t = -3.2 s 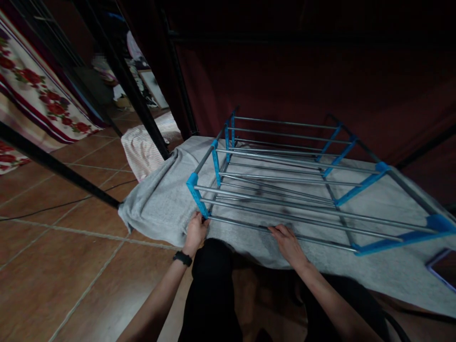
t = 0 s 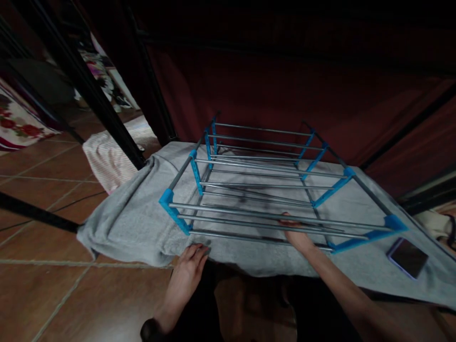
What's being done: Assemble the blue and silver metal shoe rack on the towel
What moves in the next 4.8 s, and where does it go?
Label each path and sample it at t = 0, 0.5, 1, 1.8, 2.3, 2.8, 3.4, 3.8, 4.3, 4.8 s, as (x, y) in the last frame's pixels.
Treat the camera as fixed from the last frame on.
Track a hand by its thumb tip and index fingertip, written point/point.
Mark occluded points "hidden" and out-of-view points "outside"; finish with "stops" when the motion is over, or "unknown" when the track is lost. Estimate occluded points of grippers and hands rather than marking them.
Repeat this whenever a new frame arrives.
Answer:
silver metal rod: hidden (260, 231) (262, 239) (261, 238) (260, 236) (256, 235) (257, 232) (258, 233) (250, 238) (248, 237)
left hand: (206, 255)/(210, 249) (206, 257)/(206, 248) (210, 255)/(211, 237) (214, 242)/(223, 231) (213, 239)/(224, 227) (212, 241)/(218, 231) (186, 234)/(188, 225) stops
right hand: (285, 226)/(275, 223) (278, 238)/(271, 233) (277, 242)/(272, 237) (279, 240)/(273, 235) (277, 241)/(272, 233) (269, 240)/(252, 232) (271, 241)/(253, 233) (273, 241)/(255, 233) (197, 236)/(192, 224) (191, 235)/(184, 223)

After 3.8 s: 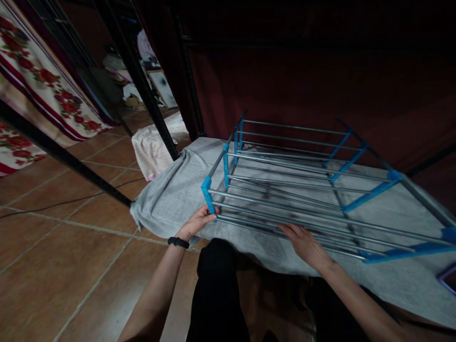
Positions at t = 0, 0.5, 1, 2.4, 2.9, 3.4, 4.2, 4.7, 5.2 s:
blue and silver shoe rack: (286, 184) (281, 184) (279, 183) (284, 184) (289, 182) (294, 180) (300, 181) stops
silver metal rod: (281, 228) (278, 231) (278, 230) (292, 225) (290, 224) stops
left hand: (216, 217)/(216, 213) (216, 218)/(217, 210) (214, 217)/(217, 210) (222, 215)/(224, 206) unknown
right hand: (298, 238)/(279, 227) (226, 221)/(221, 211) (220, 220)/(214, 209) (223, 218)/(216, 217) (288, 251)/(280, 232) (397, 263)/(407, 256) (376, 250)/(373, 246) (372, 250)/(371, 244) (372, 251)/(367, 247)

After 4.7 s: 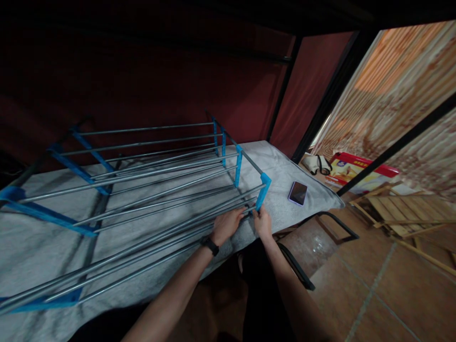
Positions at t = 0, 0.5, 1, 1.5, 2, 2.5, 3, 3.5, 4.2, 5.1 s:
blue and silver shoe rack: (171, 191) (172, 191) (168, 195) (166, 199) (161, 200) (147, 199) (147, 199) (147, 199) (147, 205) (150, 205)
silver metal rod: (189, 247) (187, 248) (185, 249) (184, 250) (186, 253) (171, 265) stops
silver metal rod: (178, 236) (178, 236) (178, 236) (178, 236) (178, 236) (178, 236) (164, 230) (168, 217) (171, 222) (170, 224)
left hand: (243, 216)/(247, 210) (243, 217)/(247, 211) (243, 218)/(246, 215) (234, 220)/(241, 213) (194, 275)/(200, 256) (119, 298)/(134, 276) (120, 262)/(144, 236) (104, 269)/(106, 245) outside outside
right hand: (254, 211)/(254, 206) (253, 212)/(252, 209) (253, 216)/(251, 210) (257, 217)/(255, 211) (250, 234)/(252, 224) (243, 238)/(240, 234) (248, 221)/(237, 212) (209, 219)/(193, 213) (212, 216)/(194, 211) (212, 215)/(192, 211)

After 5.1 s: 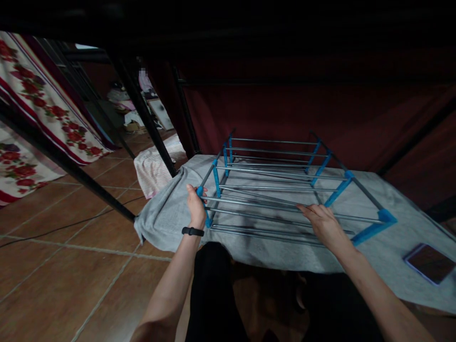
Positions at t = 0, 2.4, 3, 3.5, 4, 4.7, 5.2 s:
silver metal rod: hidden (277, 231) (279, 231) (280, 230) (277, 231) (271, 227) (274, 222)
left hand: (187, 186)/(206, 191) (212, 233)/(215, 222) (214, 233)/(216, 223) (215, 228)/(216, 222) (217, 227)/(214, 225) (217, 223)/(214, 220) (217, 219)/(215, 217)
right hand: (312, 218)/(296, 207) (356, 250)/(355, 251) (284, 234)/(280, 230) (284, 236)/(280, 231) (283, 236)/(279, 232) (283, 234)/(280, 229) (286, 233)/(281, 228)

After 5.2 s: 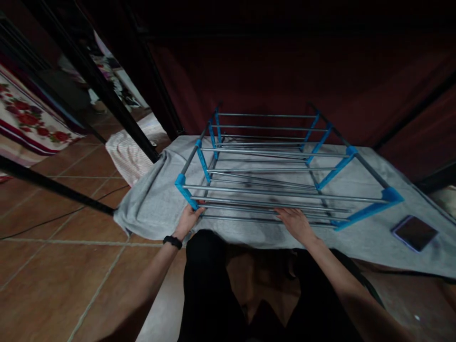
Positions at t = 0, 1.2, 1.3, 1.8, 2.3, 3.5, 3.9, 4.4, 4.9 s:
silver metal rod: (267, 207) (268, 208) (273, 207) (278, 206) stops
left hand: (206, 207)/(204, 205) (207, 204)/(204, 204) (207, 207)/(202, 203) (200, 222)/(199, 216) (203, 220)/(200, 216) (209, 218)/(206, 215) stops
right hand: (279, 217)/(275, 211) (280, 216)/(275, 208) (285, 219)/(279, 208) (300, 241)/(289, 230) (277, 225)/(271, 221) (281, 225)/(273, 220) stops

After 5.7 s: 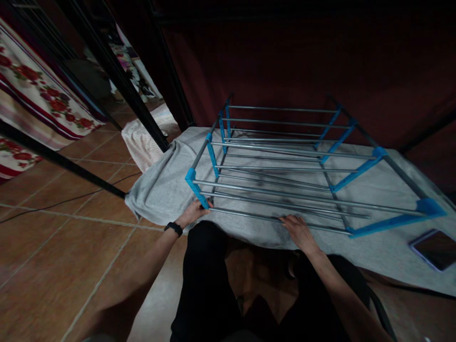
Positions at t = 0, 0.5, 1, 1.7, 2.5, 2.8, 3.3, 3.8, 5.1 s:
silver metal rod: (284, 204) (284, 204) (284, 204) (283, 207) (297, 212) (300, 213) (293, 211) (288, 208) (283, 208)
right hand: (284, 225)/(278, 221) (284, 225)/(278, 220) (284, 225)/(278, 220) (273, 209)/(269, 207) (277, 210)/(268, 205) (278, 213)/(270, 210) (276, 211)/(267, 207) (280, 210)/(271, 205) (278, 211)/(273, 203)

